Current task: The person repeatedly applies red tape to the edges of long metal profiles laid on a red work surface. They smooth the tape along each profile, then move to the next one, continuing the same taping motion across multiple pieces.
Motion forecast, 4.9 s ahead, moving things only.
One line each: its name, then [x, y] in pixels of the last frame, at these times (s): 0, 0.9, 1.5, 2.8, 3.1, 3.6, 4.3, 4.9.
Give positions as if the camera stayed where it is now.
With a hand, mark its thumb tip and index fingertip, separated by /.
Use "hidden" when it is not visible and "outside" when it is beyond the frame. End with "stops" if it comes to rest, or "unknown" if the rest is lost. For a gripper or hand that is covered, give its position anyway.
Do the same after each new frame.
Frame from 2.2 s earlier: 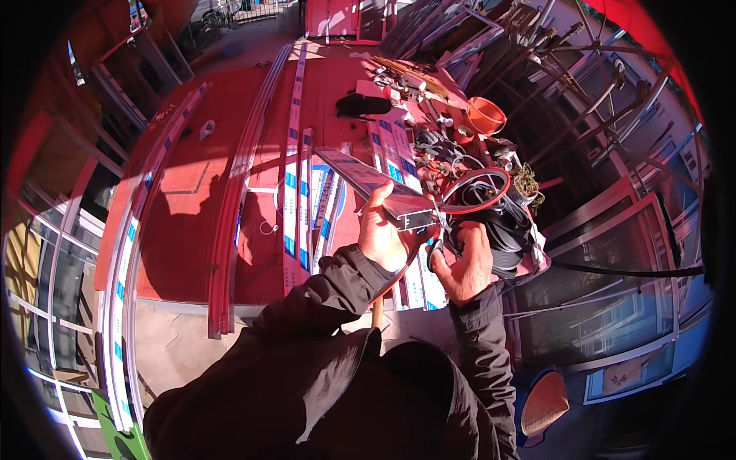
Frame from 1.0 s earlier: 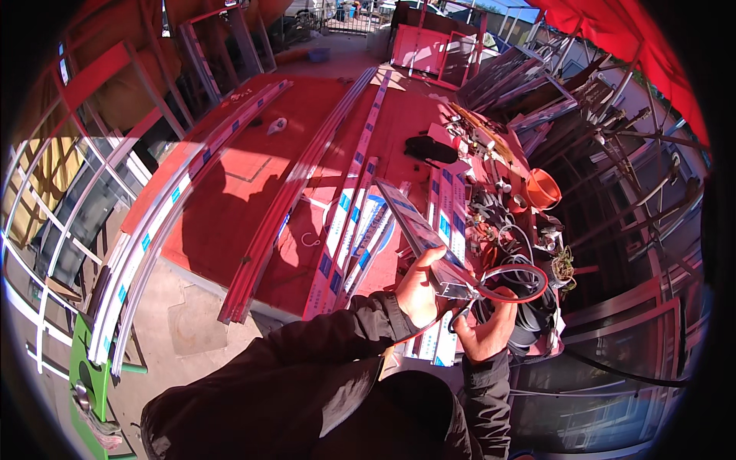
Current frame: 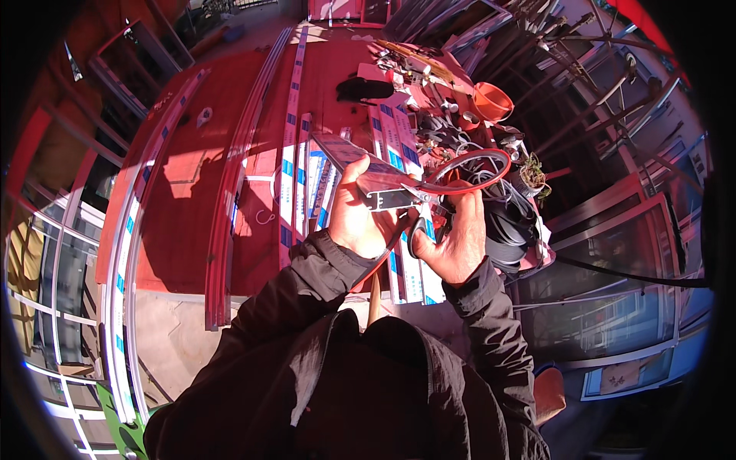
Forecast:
wide metal profile with blue-white film: [366, 170] [366, 169] [314, 220] stops
narrow metal profile with blue-white film: [377, 136] [377, 136] [377, 136] [385, 200] [355, 205] [354, 227] [368, 227] [368, 229]
black-handled scissors: [423, 219] [441, 206] hidden [351, 270] stops
long flexible reddish-grey sealing strip: [471, 170] [421, 134] [354, 210] [495, 348] [479, 329] [439, 295] [407, 326] [408, 325]
left hand: [364, 159]/[407, 176] [357, 152]/[405, 167] [329, 272]/[353, 276] [394, 278]/[384, 279] [346, 266]/[345, 268] [356, 282]/[363, 286] [391, 265]/[389, 272] [391, 268]/[389, 276]
right hand: [416, 231]/[449, 187] [436, 220]/[454, 215] [359, 252]/[342, 255] [476, 361]/[470, 352] [475, 345]/[461, 348] [437, 317]/[422, 319] [416, 347]/[400, 341] [416, 346]/[403, 339]

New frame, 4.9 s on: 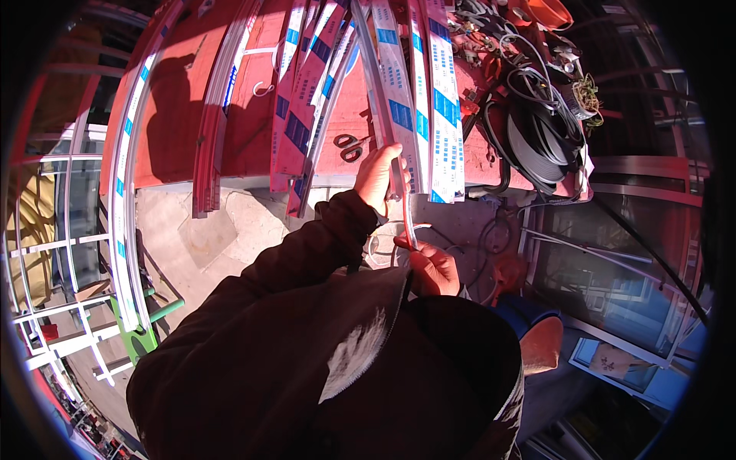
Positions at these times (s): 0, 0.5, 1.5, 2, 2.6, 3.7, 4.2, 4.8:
narrow metal profile with blue-white film: [377, 98] [377, 99] [380, 110] [379, 110] [380, 115] [371, 97] [373, 112] [370, 93]
long flexible reddish-grey sealing strip: [409, 224] [409, 221] [409, 248] [412, 234] [408, 236] [399, 235] [400, 243] [398, 226]
left hand: [399, 146]/[397, 157] [396, 152]/[394, 161] [410, 176]/[402, 171] [409, 175]/[403, 168] [407, 189]/[403, 189] [403, 193]/[397, 192] stops
right hand: [415, 254]/[401, 241] [423, 251]/[408, 245] [422, 275]/[415, 284] [420, 264]/[410, 269] [413, 257]/[402, 265] [402, 252]/[393, 258] [409, 264]/[396, 271] [401, 247]/[392, 247]

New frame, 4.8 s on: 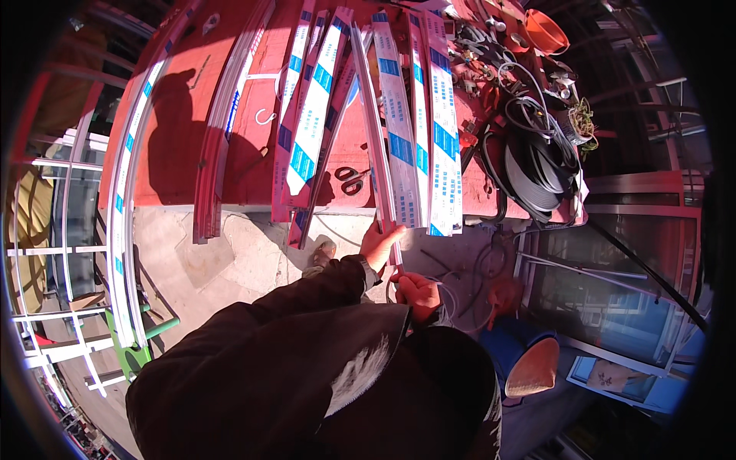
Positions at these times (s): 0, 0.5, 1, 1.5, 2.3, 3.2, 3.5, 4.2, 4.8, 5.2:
narrow metal profile with blue-white film: [373, 124] [373, 120] [378, 124] [327, 161] [292, 118] [295, 116] [345, 85] [424, 64] [428, 76] [380, 133]
black-handled scissors: [352, 179] [352, 179] [352, 179] [352, 179] [365, 184] hidden hidden [515, 169] [510, 190] [437, 189]
long flexible reddish-grey sealing strip: [398, 260] [400, 259] [401, 262] [388, 295] [350, 293] [405, 225] [510, 180] [576, 136] [559, 67] [437, 159]
left hand: [403, 226]/[395, 223] [403, 225]/[396, 222] [401, 218]/[400, 221] [296, 211]/[330, 235] [254, 192]/[297, 212] [276, 152]/[317, 161] [349, 113]/[385, 114] [450, 64]/[483, 83] [429, 75]/[462, 91] [370, 168]/[391, 185]
right hand: [401, 280]/[392, 280] [403, 275]/[394, 275] [405, 283]/[399, 282] [396, 210]/[377, 226] [363, 203]/[375, 191] [366, 178]/[380, 174] [424, 195]/[411, 184] [495, 180]/[527, 172] [489, 187]/[509, 203] [429, 198]/[442, 203]

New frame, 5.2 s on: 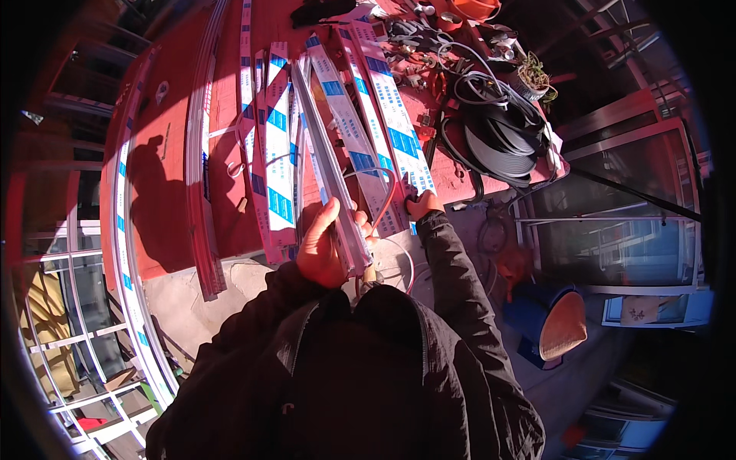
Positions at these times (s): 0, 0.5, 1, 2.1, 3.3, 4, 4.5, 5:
narrow metal profile with blue-white film: [328, 167] [326, 175] [350, 173] [368, 168] stops
long flexible reddish-grey sealing strip: [385, 172] [380, 168] [470, 232] [426, 266] [430, 278] [428, 273] [427, 268] [418, 263]
left hand: [329, 200]/[351, 209] [344, 223]/[362, 235] [370, 218]/[386, 221] [387, 197]/[410, 205] [394, 211]/[399, 213] [397, 215]/[401, 220] [401, 217]/[407, 221] [405, 220]/[411, 223]
right hand: [406, 200]/[421, 201] [401, 177]/[383, 176] [484, 236]/[475, 229] [431, 278]/[427, 280] [438, 299]/[430, 302] [435, 285]/[426, 290] [433, 279]/[422, 287] [426, 265]/[415, 272]

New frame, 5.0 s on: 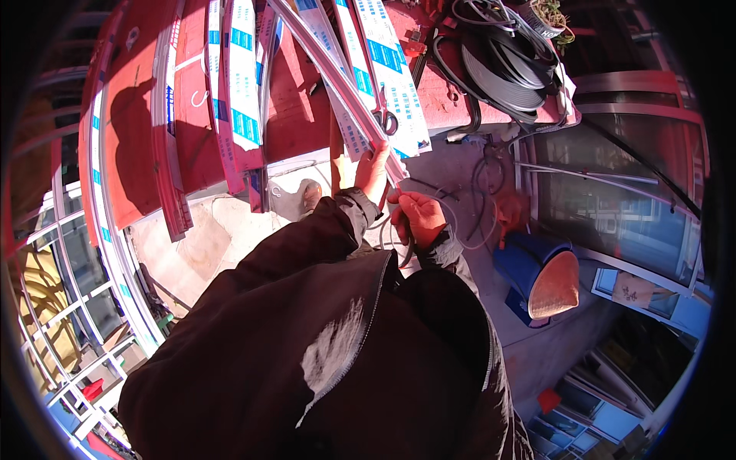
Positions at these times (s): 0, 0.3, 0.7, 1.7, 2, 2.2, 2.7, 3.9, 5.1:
narrow metal profile with blue-white film: [342, 85] [328, 73] [325, 70] [334, 86] [328, 79] [325, 68] [319, 65] [202, 113] [168, 127]
black-handled scissors: [385, 117] [385, 117] [385, 117] [385, 117] [385, 117] [385, 117] [385, 117] [386, 120] [304, 125]
long flexible reddish-grey sealing strip: [396, 193] [391, 189] [393, 193] [385, 203] [382, 196] [380, 193] [380, 193] [370, 132] [321, 31]
left hand: [383, 141]/[391, 146] [369, 134]/[379, 140] [380, 143]/[385, 149] [373, 147]/[381, 150] [372, 150]/[378, 153] [378, 151]/[383, 155] [376, 149]/[383, 155] [257, 118]/[272, 114] [246, 77]/[256, 80]
right hand: [404, 197]/[391, 204] [404, 205]/[393, 213] [400, 205]/[389, 210] [394, 216]/[384, 223] [393, 207]/[382, 213] [388, 191]/[377, 194] [386, 188]/[375, 191] [383, 122]/[402, 126] [301, 135]/[306, 140]

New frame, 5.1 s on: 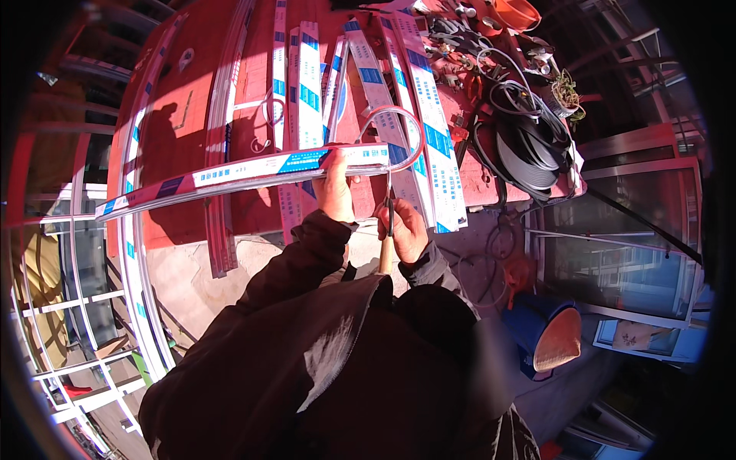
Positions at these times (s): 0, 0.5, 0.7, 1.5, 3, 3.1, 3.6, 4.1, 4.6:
narrow metal profile with blue-white film: [247, 174] [233, 181] [251, 156] [328, 128] stops
wide metal profile with blue-white film: [381, 103] [381, 103] [381, 103] [380, 121] [409, 159] [409, 159] [408, 159] [412, 167] [403, 158]
black-handled scissors: [390, 205] [358, 198] [356, 198] [349, 196] stops
long flexible reddish-grey sealing strip: [408, 124] [294, 131] [367, 167] [405, 192] [442, 265] [442, 265] [446, 265] [446, 260] [446, 283]
left hand: [340, 151]/[346, 155] [303, 174]/[312, 177] [330, 200]/[335, 197] [384, 190]/[392, 196] [412, 204]/[435, 208] [413, 204]/[436, 209] [417, 205]/[436, 210] [422, 216]/[437, 218] [423, 229]/[431, 226]
right hand: [384, 212]/[381, 214] [362, 199]/[372, 203] [367, 169]/[350, 166] [401, 221]/[396, 217] [438, 288]/[444, 269] [438, 288]/[444, 269] [444, 287]/[449, 270] [448, 273]/[445, 266] [449, 298]/[441, 300]

